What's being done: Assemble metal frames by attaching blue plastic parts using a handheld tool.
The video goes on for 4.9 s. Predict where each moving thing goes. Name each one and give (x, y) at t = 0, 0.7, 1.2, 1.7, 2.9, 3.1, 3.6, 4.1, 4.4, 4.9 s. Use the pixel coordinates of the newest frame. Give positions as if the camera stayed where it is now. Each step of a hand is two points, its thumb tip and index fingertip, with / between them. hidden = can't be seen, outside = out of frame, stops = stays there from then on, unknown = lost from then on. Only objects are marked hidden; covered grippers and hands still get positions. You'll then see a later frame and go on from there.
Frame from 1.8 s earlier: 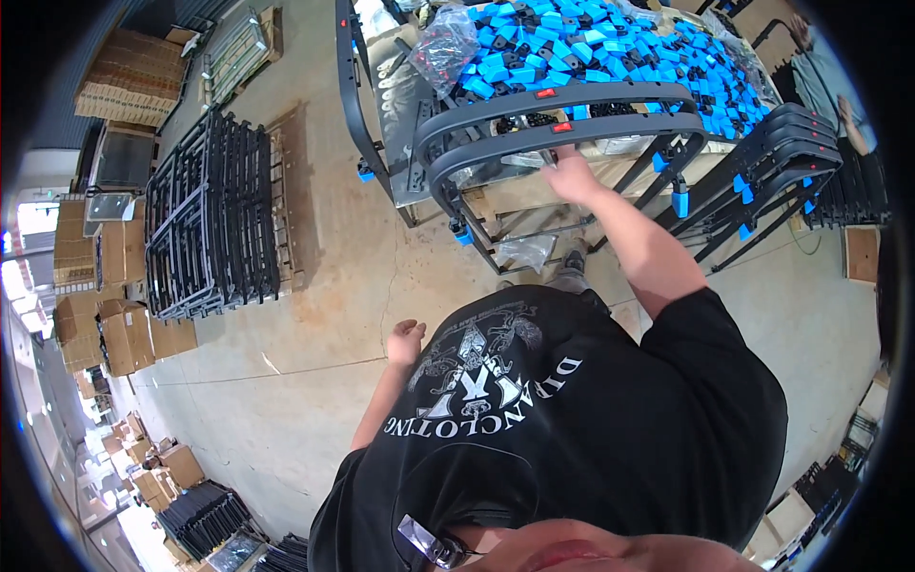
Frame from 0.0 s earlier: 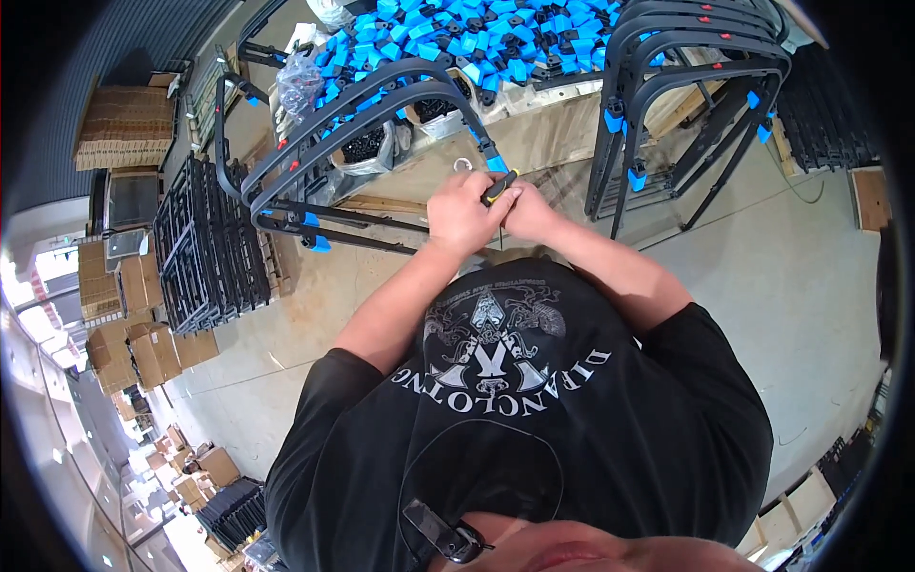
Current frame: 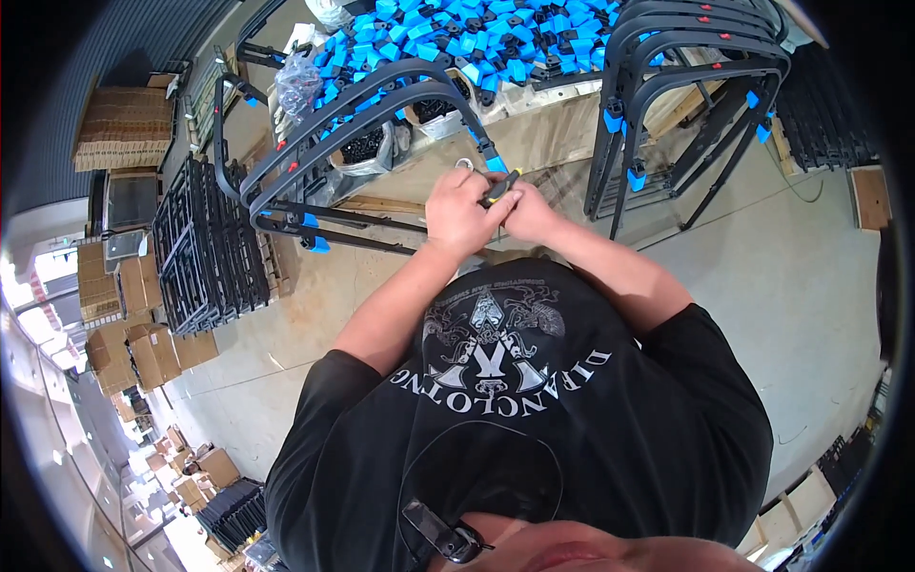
yellow and black T-handle hex key: (499, 189) (528, 145) (517, 140) (517, 142) (520, 140) (518, 144) (519, 136) (521, 137) (562, 125) (403, 233)
silver ratchet wrench: (466, 170) (465, 178) (478, 185) (462, 179) (486, 175) (484, 173) (490, 171) (438, 201) (397, 239) (359, 239)
left hand: (513, 198)/(489, 193) (476, 179)/(462, 160) (490, 172)/(491, 163) (468, 174)/(472, 175) (502, 191)/(468, 161) (503, 192)/(467, 162) (508, 194)/(472, 165) (456, 209)/(441, 193) (409, 246)/(400, 238) (364, 259)/(360, 239)
right hand: (488, 210)/(478, 195) (525, 150)/(530, 146) (525, 126)/(518, 138) (527, 125)/(519, 137) (522, 143)/(518, 158) (520, 155)/(522, 169) (525, 159)/(532, 185) (524, 154)/(526, 152) (555, 140)/(557, 145) (408, 234)/(421, 232)

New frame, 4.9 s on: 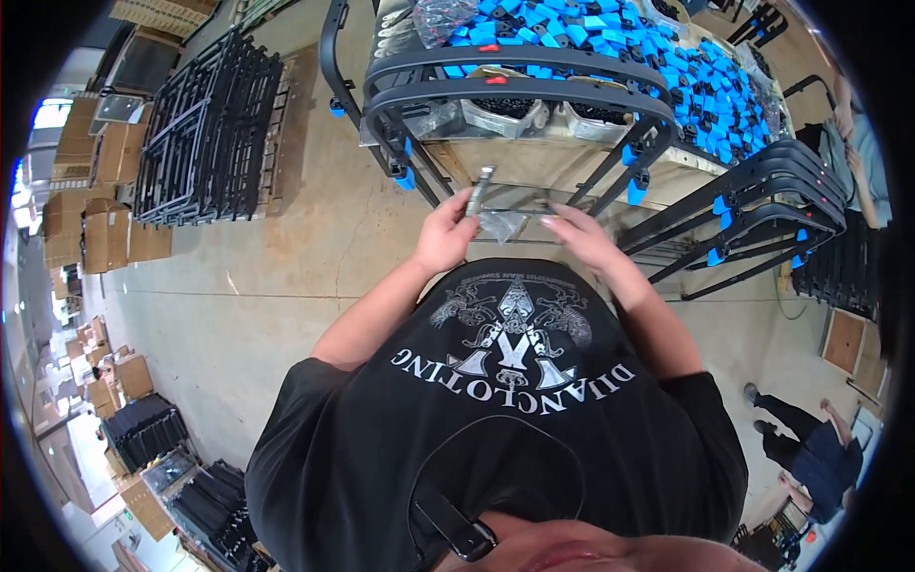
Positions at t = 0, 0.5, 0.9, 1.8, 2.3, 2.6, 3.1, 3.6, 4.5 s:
yellow and black T-handle hex key: (533, 213) (406, 190) (367, 172) (379, 167) (376, 170) (377, 168) (377, 170) stops
silver ratchet wrench: (478, 194) (439, 211) (478, 209) (483, 219) (438, 194) (421, 191) (424, 192) (427, 189) (432, 187)
left hand: (475, 219)/(477, 195) (408, 196)/(409, 185) (374, 169)/(375, 170) (380, 163)/(381, 166) (383, 162)/(382, 168) (380, 161)/(379, 168) (381, 162)/(380, 169) (386, 161)/(382, 169) (389, 161)/(385, 168)
right hand: (547, 219)/(545, 220) (420, 214)/(416, 207) (468, 216)/(484, 215) (473, 230)/(480, 236) (430, 204)/(438, 204) (414, 199)/(429, 191) (413, 203)/(432, 191) (415, 201)/(432, 195) (424, 180)/(424, 197)

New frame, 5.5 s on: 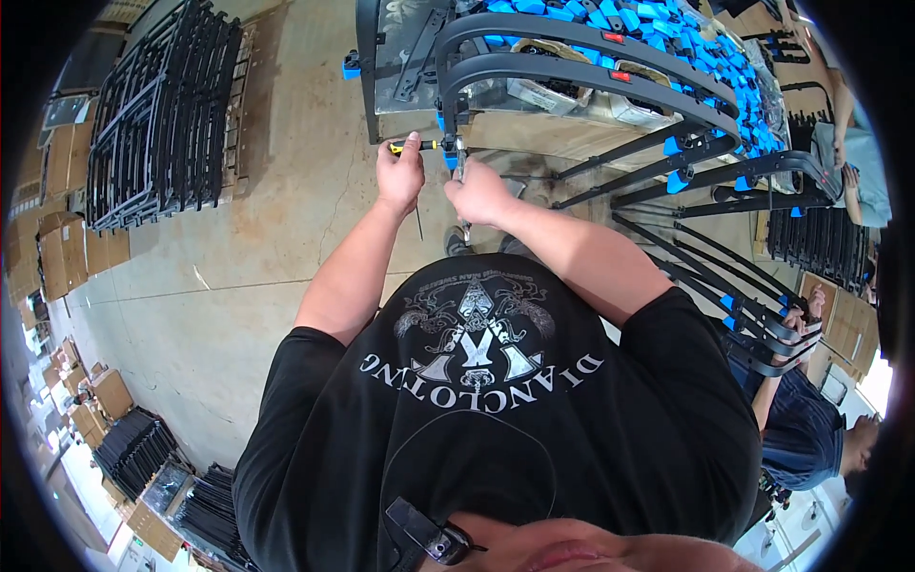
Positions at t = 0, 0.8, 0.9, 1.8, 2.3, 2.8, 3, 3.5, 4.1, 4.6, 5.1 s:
yellow and black T-handle hex key: (407, 147) (407, 148) (408, 147) (408, 145) (393, 140) (510, 130) (654, 74) (656, 31) stops
silver ratchet wrench: (460, 183) (476, 155) (478, 163) (464, 169) (507, 176) (509, 153) (637, 88) (715, 99) (718, 97) stops
left hand: (415, 133)/(410, 145) (415, 136)/(411, 150) (416, 135)/(412, 150) (414, 136)/(409, 143) (381, 137)/(382, 150) (488, 149)/(482, 132) (440, 163)/(416, 159) (459, 143)/(434, 144) (448, 143)/(457, 158) (465, 161)/(446, 158) (466, 161)/(448, 140)
right hand: (450, 187)/(462, 182) (465, 166)/(477, 163) (469, 171)/(481, 165) (459, 184)/(471, 172) (492, 176)/(491, 181) (500, 170)/(493, 170) (628, 94)/(636, 91) (652, 51)/(663, 38) (658, 51)/(666, 37) (665, 55)/(673, 41) (657, 47)/(671, 34)

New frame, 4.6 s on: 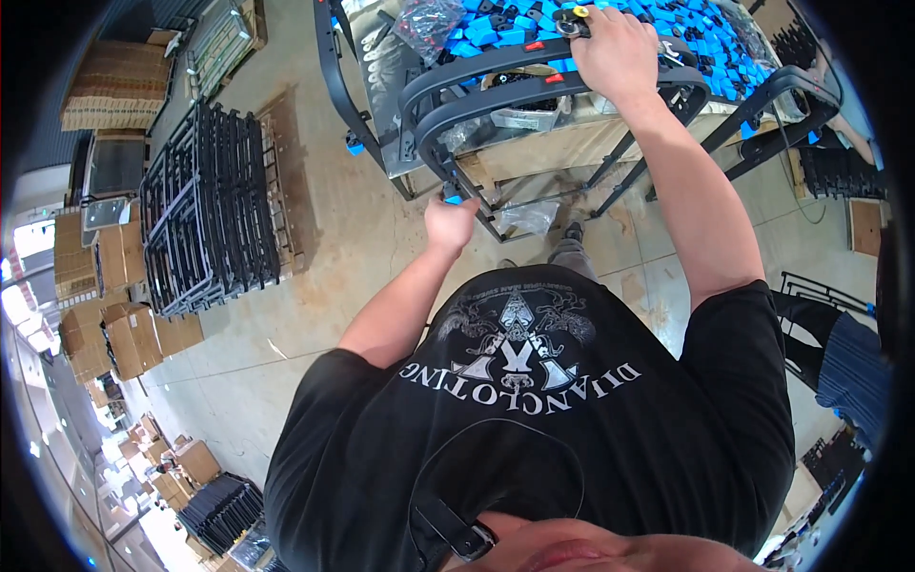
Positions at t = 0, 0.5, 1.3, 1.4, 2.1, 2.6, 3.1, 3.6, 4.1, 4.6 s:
yellow and black T-handle hex key: (576, 16) (578, 16) (711, 257) (710, 235) (674, 196) (666, 193) (700, 293) (712, 363) (674, 405) (715, 314)
silver ratchet wrench: (662, 51) (663, 49) (697, 297) (698, 278) (690, 251) (688, 249) (698, 325) (699, 382) (656, 426) (709, 344)
black U-shaped metal frame with blue fittings: (553, 84) (558, 84) (565, 115) (567, 134) (679, 191) (661, 192) (772, 185) (841, 182) (823, 122) (815, 118)
left hand: (474, 199)/(458, 200) (478, 197)/(459, 183) (486, 221)/(464, 203) (486, 235)/(465, 216) (594, 204)/(567, 225) (579, 246)/(560, 217) (771, 224)/(761, 200) (838, 198)/(828, 185) (825, 136)/(822, 113) (616, 218)/(604, 199)
right hand: (589, 37)/(592, 19) (582, 33)/(588, 13) (688, 259)/(695, 264) (684, 244)/(698, 240) (674, 238)/(668, 204) (666, 236)/(661, 198) (766, 251)/(768, 229) (706, 362)/(704, 367) (668, 404)/(665, 410) (710, 321)/(707, 324)

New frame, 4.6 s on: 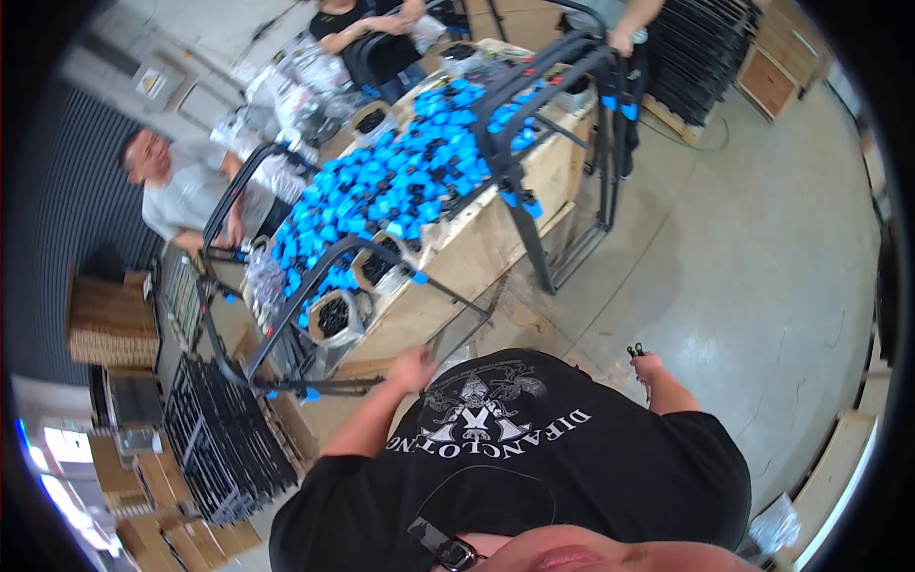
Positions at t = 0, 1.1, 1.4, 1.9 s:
silver ratchet wrench: (645, 382) (457, 292) (463, 293) (465, 294)
black U-shaped metal frame with blue fittings: (310, 277) (320, 298) (321, 305) (324, 304)
left hand: (436, 366)/(428, 354) (322, 378)/(318, 386) (319, 384)/(317, 393) (326, 391)/(318, 396)
right hand: (631, 362)/(634, 366) (425, 266)/(440, 257) (424, 270)/(443, 261) (426, 272)/(442, 265)

